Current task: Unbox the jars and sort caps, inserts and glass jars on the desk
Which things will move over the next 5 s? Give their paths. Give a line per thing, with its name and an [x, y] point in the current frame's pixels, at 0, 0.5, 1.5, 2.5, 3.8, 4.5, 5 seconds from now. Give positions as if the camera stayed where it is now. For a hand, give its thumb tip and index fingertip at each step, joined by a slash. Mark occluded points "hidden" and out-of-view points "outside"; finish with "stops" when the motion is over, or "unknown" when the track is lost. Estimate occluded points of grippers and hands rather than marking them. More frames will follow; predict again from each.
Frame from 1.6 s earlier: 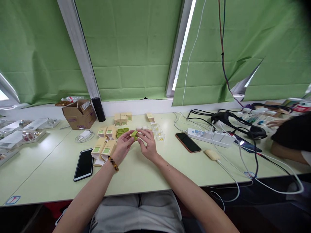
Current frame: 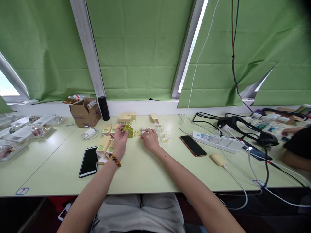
green square cap: [126, 129] [125, 129] [129, 131] [130, 130] [131, 140] stops
left hand: [129, 131]/[125, 126] [129, 132]/[124, 127] [132, 134]/[127, 128] [126, 128]/[132, 132] [129, 144]/[131, 146] [131, 142]/[132, 145] [128, 133]/[129, 132]
right hand: [143, 137]/[141, 140] [141, 129]/[139, 129] [142, 138]/[141, 140] [139, 151]/[138, 149] stops

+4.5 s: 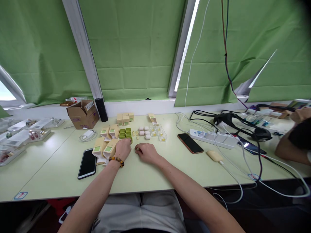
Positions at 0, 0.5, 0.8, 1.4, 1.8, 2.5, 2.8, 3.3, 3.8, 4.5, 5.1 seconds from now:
beige carton with green label: [120, 116] [120, 116] [120, 116] [120, 116] [121, 116] [137, 137] stops
left hand: [130, 142]/[131, 145] [126, 134]/[127, 132] [125, 129]/[126, 124] [123, 126]/[124, 117] [126, 124]/[128, 119] [130, 129]/[128, 131] [131, 134]/[129, 135] [135, 141]/[139, 135] [134, 143]/[134, 133] [131, 145]/[138, 136] [131, 144]/[139, 139]
right hand: [138, 151]/[136, 151] [138, 151]/[136, 150] [138, 151]/[136, 151] [138, 151]/[136, 150] [138, 151]/[136, 149] [141, 145]/[146, 130] [136, 149]/[138, 131] [137, 146]/[140, 130] [140, 143]/[140, 131] [140, 141]/[140, 132] [141, 145]/[142, 132]

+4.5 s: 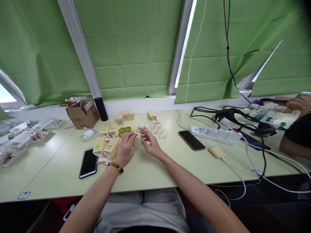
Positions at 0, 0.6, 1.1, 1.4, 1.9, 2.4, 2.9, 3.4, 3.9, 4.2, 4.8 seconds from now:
beige carton with green label: [137, 138] [136, 137] [136, 135] [136, 135] [136, 136] [133, 135] [134, 137] [133, 137] [126, 132] [130, 130] [135, 135]
green cap with white insert and loop: hidden hidden hidden hidden hidden [134, 135] [137, 136] [140, 137] [144, 137] [141, 145] [143, 146]
clear glass jar: hidden hidden hidden hidden hidden [141, 133] [144, 134] [145, 137] [144, 141] [142, 149] [142, 150]
left hand: [131, 143]/[138, 134] [131, 142]/[139, 137] [130, 142]/[133, 134] [134, 142]/[132, 134] [133, 142]/[135, 130] [131, 141]/[131, 128] [130, 142]/[138, 132] [129, 142]/[138, 132] [128, 136]/[123, 124] [125, 132]/[126, 127] [132, 137]/[134, 131]
right hand: [140, 140]/[140, 131] [141, 143]/[142, 130] [144, 138]/[147, 128] [148, 133]/[150, 126] [149, 136]/[141, 134] [144, 142]/[141, 143] [144, 137]/[140, 136] [143, 135]/[144, 137] [145, 133]/[147, 135] [143, 142]/[142, 142] [141, 137]/[139, 134]

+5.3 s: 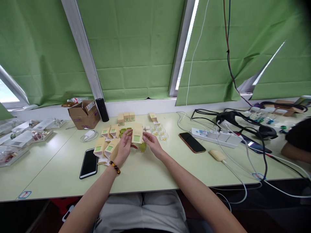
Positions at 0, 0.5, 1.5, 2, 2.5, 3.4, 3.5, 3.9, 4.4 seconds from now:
left hand: [132, 136]/[132, 130] [137, 142]/[134, 129] [137, 146]/[135, 130] [136, 141]/[136, 131] [137, 142]/[136, 131] [137, 140]/[135, 145] [136, 139]/[134, 145] [135, 139]/[134, 141] [134, 139]/[133, 142]
right hand: [143, 136]/[139, 133] [142, 136]/[140, 133] [143, 135]/[142, 133] [142, 136]/[140, 137] [142, 136]/[140, 136] [143, 136]/[143, 136] [143, 136]/[142, 135] [145, 135]/[147, 139] [145, 134]/[147, 138]

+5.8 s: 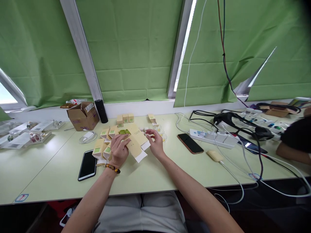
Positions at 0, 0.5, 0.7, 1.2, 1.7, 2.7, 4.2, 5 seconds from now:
beige carton with green label: [137, 143] [130, 132] [129, 135] [140, 116] [144, 118] [146, 119] stops
green cap with white insert and loop: [140, 148] [140, 148] [140, 148] [140, 148] [140, 148] [140, 148] [139, 145] [146, 141]
clear glass jar: [141, 152] [141, 152] [141, 152] [141, 152] [141, 152] [141, 152] [138, 149] [128, 141]
left hand: [130, 142]/[129, 142] [129, 137]/[124, 133] [128, 135]/[121, 132] [130, 136]/[126, 133] [131, 138]/[129, 135] [132, 148]/[136, 141] [140, 152]/[138, 141] [125, 134]/[128, 140]
right hand: [148, 135]/[147, 132] [140, 140]/[140, 136] [138, 140]/[137, 139] [146, 120]/[145, 121] [148, 123]/[148, 121] [146, 147]/[143, 138] [142, 144]/[141, 145] [147, 136]/[150, 139]

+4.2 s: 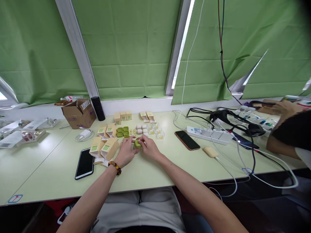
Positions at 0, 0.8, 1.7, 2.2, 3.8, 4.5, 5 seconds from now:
green cap with white insert and loop: [138, 142] [144, 139] [141, 159] [147, 164] [148, 162] [147, 162] [148, 154]
clear glass jar: [136, 147] [126, 139] [138, 135] [150, 139] [148, 139] [148, 140] hidden
left hand: [138, 150]/[136, 138] [123, 132]/[126, 137] [140, 138]/[140, 128] [152, 137]/[152, 137] [150, 139]/[150, 135] [145, 136]/[149, 132] [150, 138]/[152, 138]
right hand: [140, 141]/[139, 143] [145, 134]/[148, 137] [137, 154]/[139, 153] [143, 159]/[142, 158] [143, 157]/[143, 156] [143, 157]/[143, 157] [144, 148]/[145, 148]

